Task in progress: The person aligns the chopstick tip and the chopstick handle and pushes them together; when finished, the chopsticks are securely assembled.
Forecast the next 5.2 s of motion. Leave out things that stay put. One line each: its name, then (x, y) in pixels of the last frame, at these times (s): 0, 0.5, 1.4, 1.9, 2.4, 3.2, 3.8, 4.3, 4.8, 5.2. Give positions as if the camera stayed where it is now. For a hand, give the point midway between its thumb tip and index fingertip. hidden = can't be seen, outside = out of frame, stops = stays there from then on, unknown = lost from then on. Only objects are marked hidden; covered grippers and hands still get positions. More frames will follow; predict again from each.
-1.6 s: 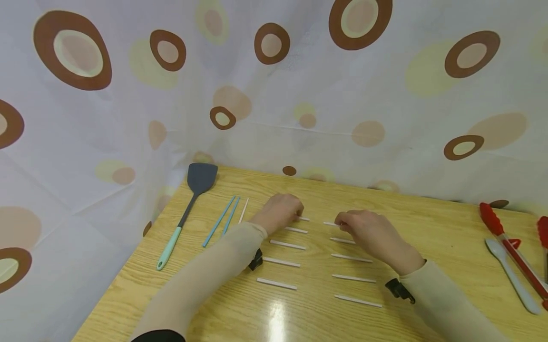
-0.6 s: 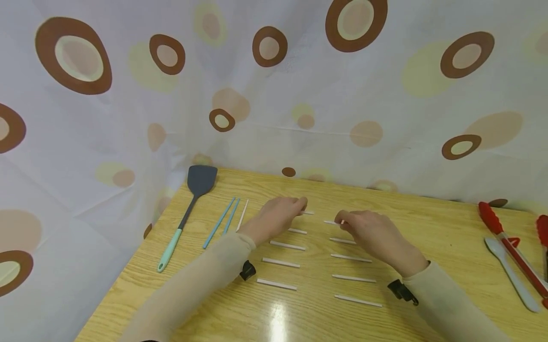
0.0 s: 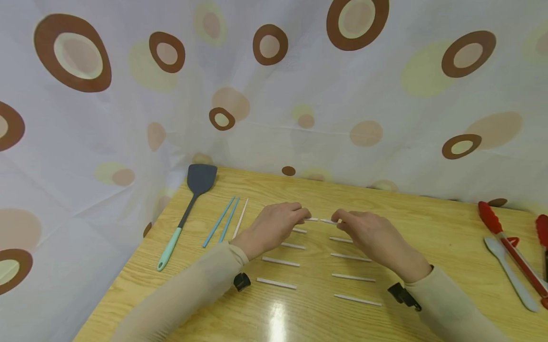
white chopstick handle: (301, 219) (303, 219) (304, 222) (304, 221) (305, 221) (302, 235) (268, 222) (246, 233) (242, 240) (241, 242)
white chopstick tip: (340, 223) (340, 225) (340, 227) (340, 226) (341, 225) (337, 226) (290, 200) (260, 200) (255, 208) (253, 213)
left hand: (312, 219) (313, 220) (311, 221) (310, 222) (311, 222) (319, 229) (281, 214) (259, 213) (255, 219) (254, 220)
right hand: (340, 223) (340, 224) (341, 228) (341, 227) (341, 226) (336, 227) (344, 224) (347, 233) (350, 237) (350, 238)

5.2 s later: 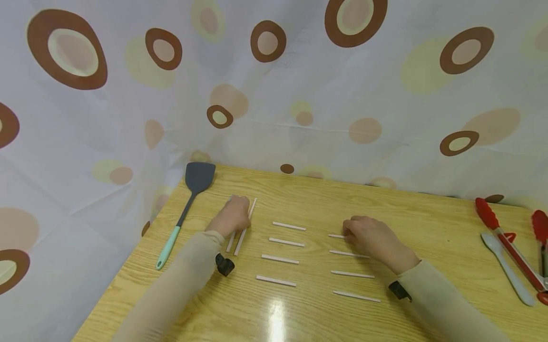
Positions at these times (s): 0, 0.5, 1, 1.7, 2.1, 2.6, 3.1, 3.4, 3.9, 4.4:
white chopstick handle: (289, 226) (289, 226) (289, 226) (292, 226) (290, 223) (296, 209) (300, 206) (301, 208) (305, 213) (311, 213)
white chopstick tip: (346, 238) (347, 238) (347, 232) (340, 224) (338, 225) (340, 220) (338, 212) (338, 213) (343, 218) (346, 217)
left hand: (253, 218) (255, 221) (273, 216) (300, 224) (299, 220) (304, 210) (312, 207) (314, 208) (311, 211) (312, 212)
right hand: (349, 235) (349, 236) (349, 229) (341, 224) (339, 226) (340, 220) (340, 214) (339, 213) (342, 216) (342, 217)

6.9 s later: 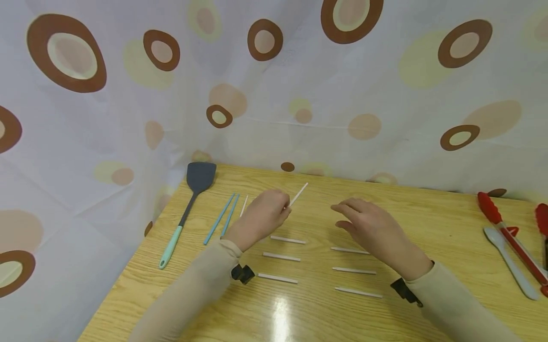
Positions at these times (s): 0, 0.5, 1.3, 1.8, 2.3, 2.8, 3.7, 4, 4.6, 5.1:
white chopstick handle: (276, 219) (257, 234) (251, 238) (252, 238) (251, 237) (252, 235) (253, 230) stops
white chopstick tip: (299, 194) (270, 199) (261, 206) stops
white chopstick handle: (289, 240) (289, 240) (289, 240) (289, 240) (289, 240) (289, 240) (287, 237) (290, 226) (303, 216) (309, 216)
white chopstick tip: (352, 251) (352, 251) (352, 251) (352, 251) (351, 251) (350, 243) (344, 226) (344, 224) (345, 219) (344, 219)
left hand: (295, 210) (270, 211) (266, 212) (265, 211) (267, 211) (288, 219) (299, 235) (301, 223) (316, 216) (319, 217)
right hand: (340, 216) (346, 235) (350, 246) (351, 247) (351, 247) (352, 239) (346, 226) (345, 225) stops

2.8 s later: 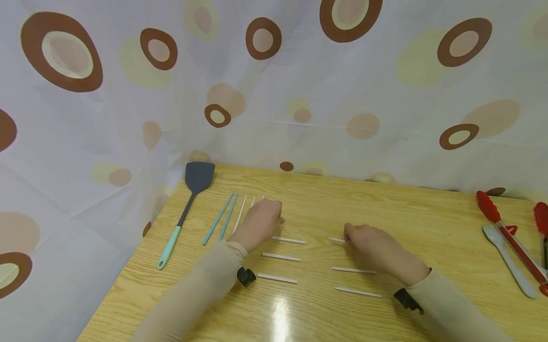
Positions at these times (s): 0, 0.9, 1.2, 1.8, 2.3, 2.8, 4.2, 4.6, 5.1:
white chopstick handle: (288, 239) (286, 238) (289, 227) (302, 215) (307, 217) (308, 218) (304, 213) stops
white chopstick tip: (349, 243) (343, 225) (343, 224) (344, 219) (343, 218) (345, 220) (342, 218) stops
left hand: (287, 219) (298, 235) (300, 223) (315, 215) (318, 217) (316, 218) (315, 214) stops
right hand: (351, 239) (345, 225) (344, 225) (348, 221) (345, 221) (347, 223) (342, 217) stops

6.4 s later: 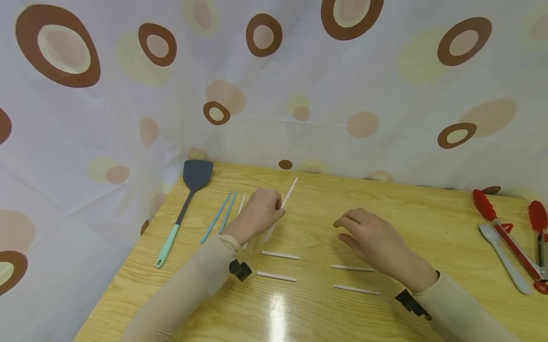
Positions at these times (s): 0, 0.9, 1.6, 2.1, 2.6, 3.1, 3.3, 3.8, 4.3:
white chopstick handle: (272, 226) (262, 235) (260, 238) (261, 231) stops
white chopstick tip: (290, 192) (270, 203) (268, 208) stops
white chopstick handle: (281, 255) (281, 255) (281, 255) (281, 255) (281, 255) (283, 257) (287, 240) (299, 227) (303, 223)
white chopstick tip: (353, 268) (353, 268) (353, 268) (351, 266) (351, 258) (351, 249) (353, 240) (348, 230) (344, 226)
left hand: (288, 211) (273, 219) (272, 219) (274, 219) (300, 246) (299, 254) (302, 241) (310, 229) (318, 224)
right hand: (341, 231) (352, 264) (351, 263) (351, 261) (350, 253) (349, 247) (350, 240) (344, 231) (340, 227)

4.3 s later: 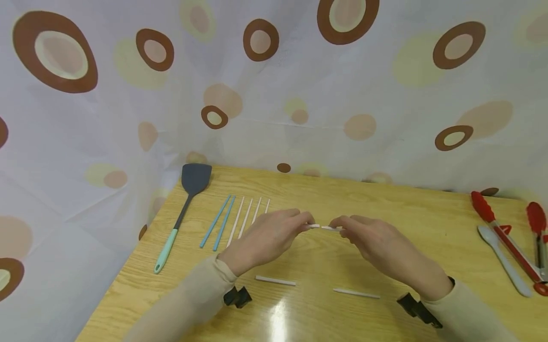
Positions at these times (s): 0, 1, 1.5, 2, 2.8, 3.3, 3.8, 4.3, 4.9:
white chopstick handle: (301, 226) (304, 231) (305, 232) (305, 231) (303, 234) (301, 238) (296, 234) (278, 237) (273, 240)
white chopstick tip: (342, 229) (344, 234) (343, 235) (344, 235) (342, 235) (338, 232) (329, 224) (303, 204) (284, 207)
left hand: (316, 227) (317, 233) (318, 234) (316, 232) (316, 234) (318, 236) (313, 230) (299, 222) (284, 220)
right hand: (338, 230) (343, 235) (342, 235) (339, 234) (345, 235) (341, 233) (340, 227) (346, 256) (350, 292)

